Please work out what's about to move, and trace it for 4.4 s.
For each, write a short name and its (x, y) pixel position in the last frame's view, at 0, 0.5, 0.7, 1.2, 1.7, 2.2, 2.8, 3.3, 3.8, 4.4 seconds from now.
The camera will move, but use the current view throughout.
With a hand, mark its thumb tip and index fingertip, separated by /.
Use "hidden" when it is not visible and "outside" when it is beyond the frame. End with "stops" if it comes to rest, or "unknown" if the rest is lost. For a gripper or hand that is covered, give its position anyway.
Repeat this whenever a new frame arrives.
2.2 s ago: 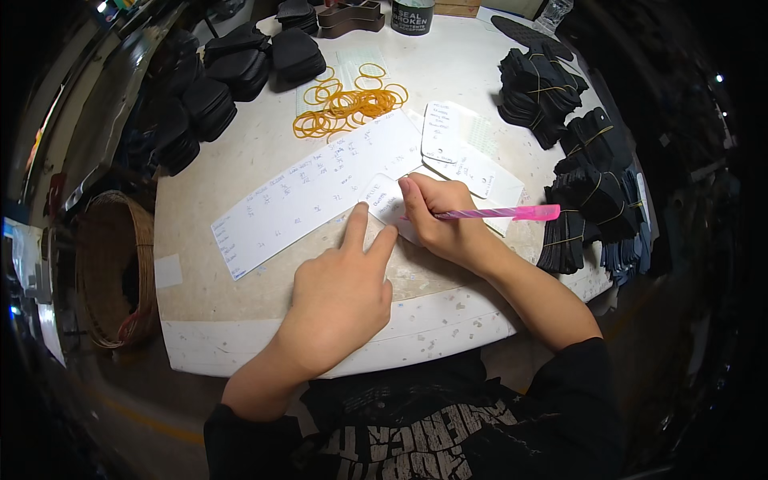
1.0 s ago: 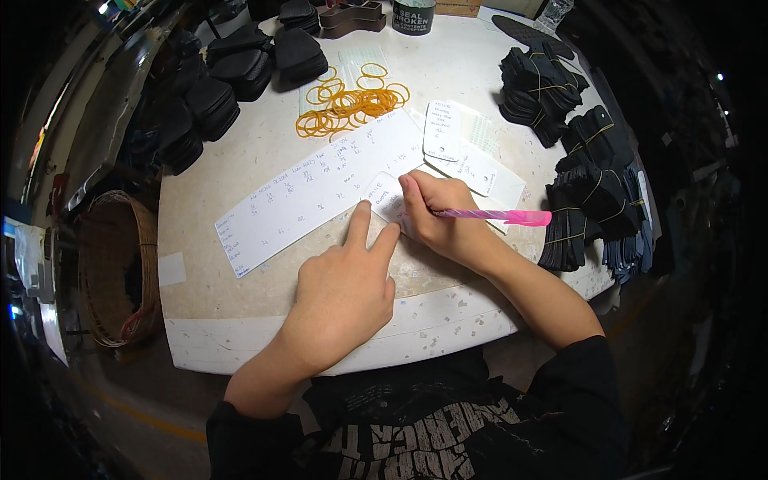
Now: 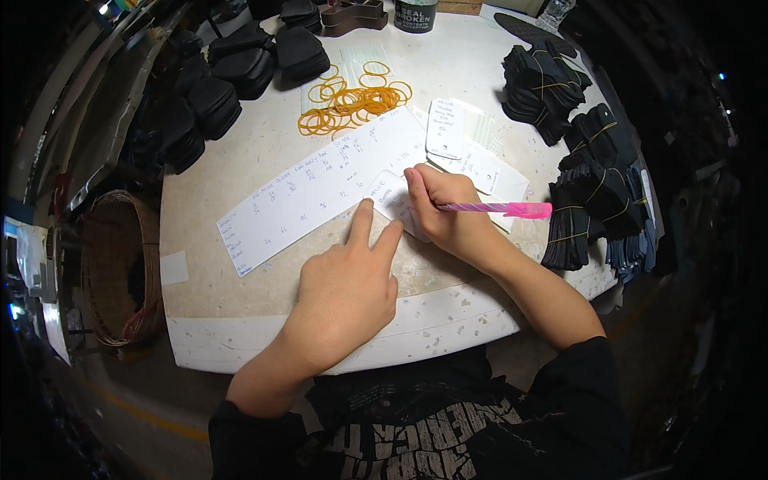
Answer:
pink striped pen: (485, 208) (485, 206) (488, 210) (489, 200) (489, 200) (489, 199) (491, 202) (491, 242) (496, 229) (491, 218)
right hand: (405, 178)/(419, 197) (406, 176)/(418, 193) (406, 177)/(418, 195) (411, 173)/(423, 191) (414, 167)/(427, 188) (415, 168)/(425, 185) (413, 170)/(426, 189) (400, 203)/(413, 217) (410, 186)/(423, 202) (403, 187)/(423, 206)

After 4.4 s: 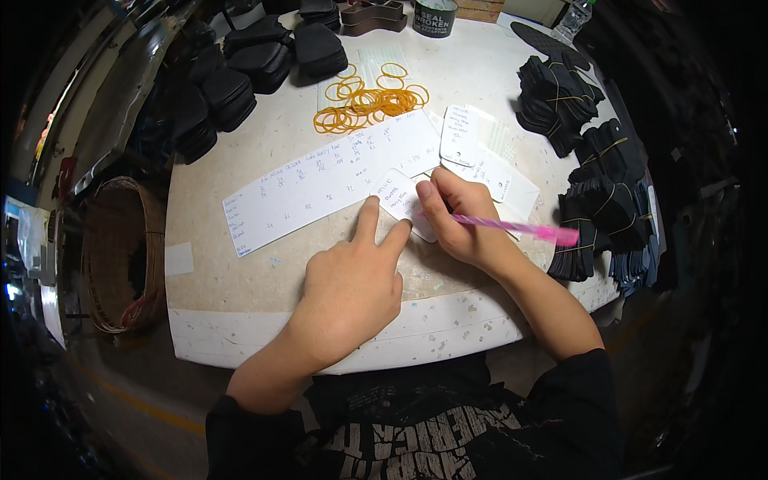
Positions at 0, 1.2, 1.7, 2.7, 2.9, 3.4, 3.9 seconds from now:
pink striped pen: (502, 226) (499, 210) (506, 206) (513, 198) (516, 200) (493, 221) (494, 221)
small white paper tag: (408, 204) hidden (408, 203) (393, 197) (394, 196) (389, 193) (389, 192)
right hand: (417, 190)/(435, 210) (420, 183)/(431, 201) (426, 182)/(433, 203) (435, 172)/(441, 202) (437, 173)/(438, 202) (413, 198)/(421, 215) (413, 199)/(423, 215)

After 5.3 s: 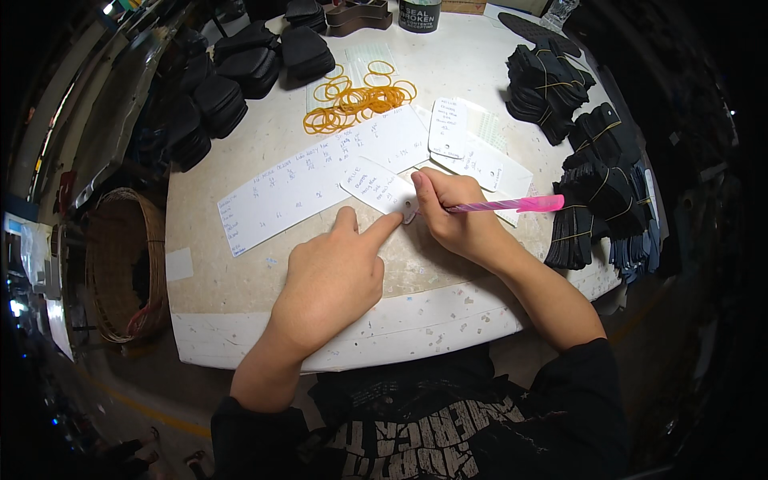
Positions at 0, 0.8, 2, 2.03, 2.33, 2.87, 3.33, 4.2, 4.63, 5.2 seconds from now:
pink striped pen: (492, 205) (490, 194) (560, 181) (560, 181) (558, 181) (564, 179) (493, 198) (488, 206) stops
right hand: (410, 186)/(419, 201) (413, 178)/(424, 197) (532, 118)/(505, 156) (531, 118)/(505, 156) (531, 117)/(500, 156) (532, 117)/(505, 157) (414, 184)/(421, 205) (408, 191)/(418, 207) (411, 185)/(423, 205) (412, 184)/(417, 200)

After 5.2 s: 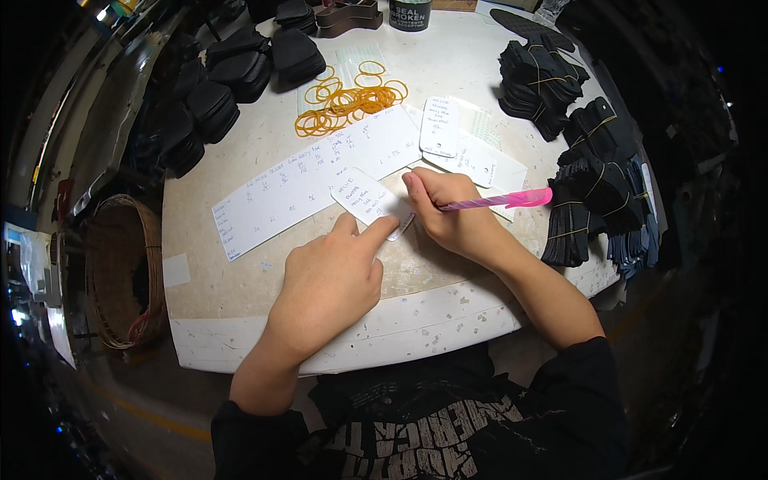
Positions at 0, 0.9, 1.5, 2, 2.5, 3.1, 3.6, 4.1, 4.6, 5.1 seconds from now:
pink striped pen: (482, 203) (405, 258) (641, 269) (654, 225) (642, 256) (658, 255) (658, 255) (646, 259) (629, 310) (548, 326)
small white paper tag: (365, 199) (359, 196) (667, 174) (661, 205) (652, 220) (650, 221) (647, 219) (651, 222) (656, 228) (656, 228)
slim white marking tool: hidden (308, 200) (365, 231) hidden hidden hidden hidden hidden hidden (273, 175)
right hand: (404, 184)/(410, 200) (384, 230)/(390, 189) (645, 209)/(676, 206) (651, 191)/(662, 197) (644, 230)/(659, 235) (651, 232)/(663, 227) (648, 232)/(661, 224) (643, 230)/(660, 226) (653, 248)/(654, 249) (547, 267)/(553, 266)

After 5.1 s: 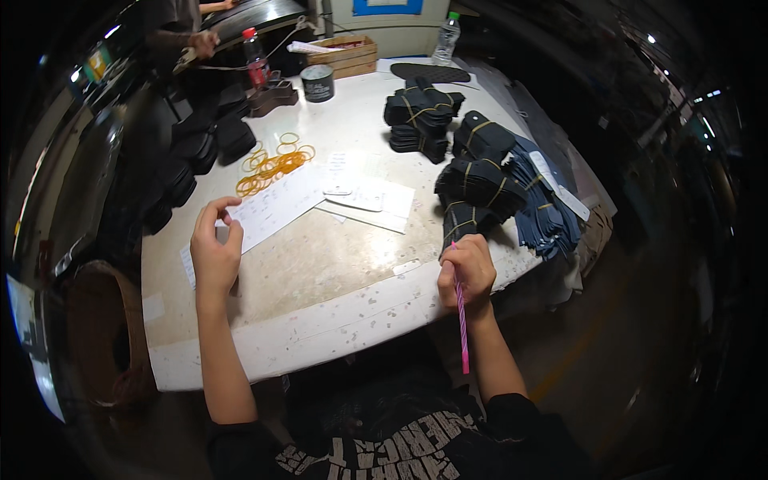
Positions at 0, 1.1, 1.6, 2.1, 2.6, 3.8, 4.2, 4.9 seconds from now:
pink striped pen: (462, 312) (363, 226) (366, 227) (392, 206) (371, 214) (365, 217) (376, 217) (367, 222)
long paper strip with handwritten table: (256, 218) (256, 218) (253, 224) (269, 254) stops
left hand: (233, 225)/(234, 206) (226, 232)/(214, 211) (257, 258)/(228, 212) (272, 294)/(247, 240) stops
right hand: (446, 262)/(448, 259) (348, 201)/(349, 181) (350, 191)/(356, 186) (332, 190)/(340, 206) (320, 199)/(332, 216) (318, 200)/(329, 215) (324, 199)/(333, 216) (316, 205)/(329, 223)

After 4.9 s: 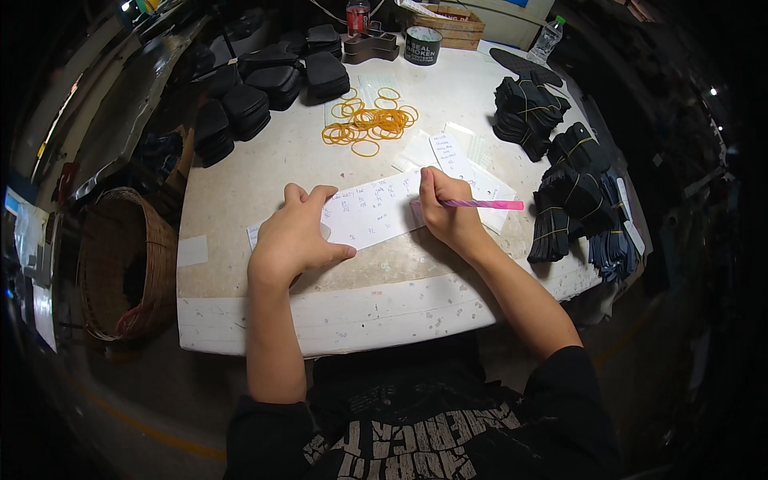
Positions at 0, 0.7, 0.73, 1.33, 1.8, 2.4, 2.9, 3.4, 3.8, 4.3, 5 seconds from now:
pink striped pen: (469, 204) (468, 201) (468, 200) (469, 199) (502, 185) (504, 176) (494, 182) (466, 155) (465, 159) (494, 165) (509, 154)
slim white marking tool: hidden hidden hidden hidden hidden (254, 192) (214, 223) (235, 225) (250, 232) (243, 227) (230, 222)
right hand: (419, 173)/(427, 194) (421, 173)/(428, 192) (422, 173)/(428, 192) (425, 170)/(432, 192) (450, 152)/(447, 167) (461, 135)/(451, 152) (444, 148)/(441, 170) (431, 133)/(428, 170) (428, 136)/(427, 170) (471, 127)/(452, 162) (485, 119)/(462, 138)

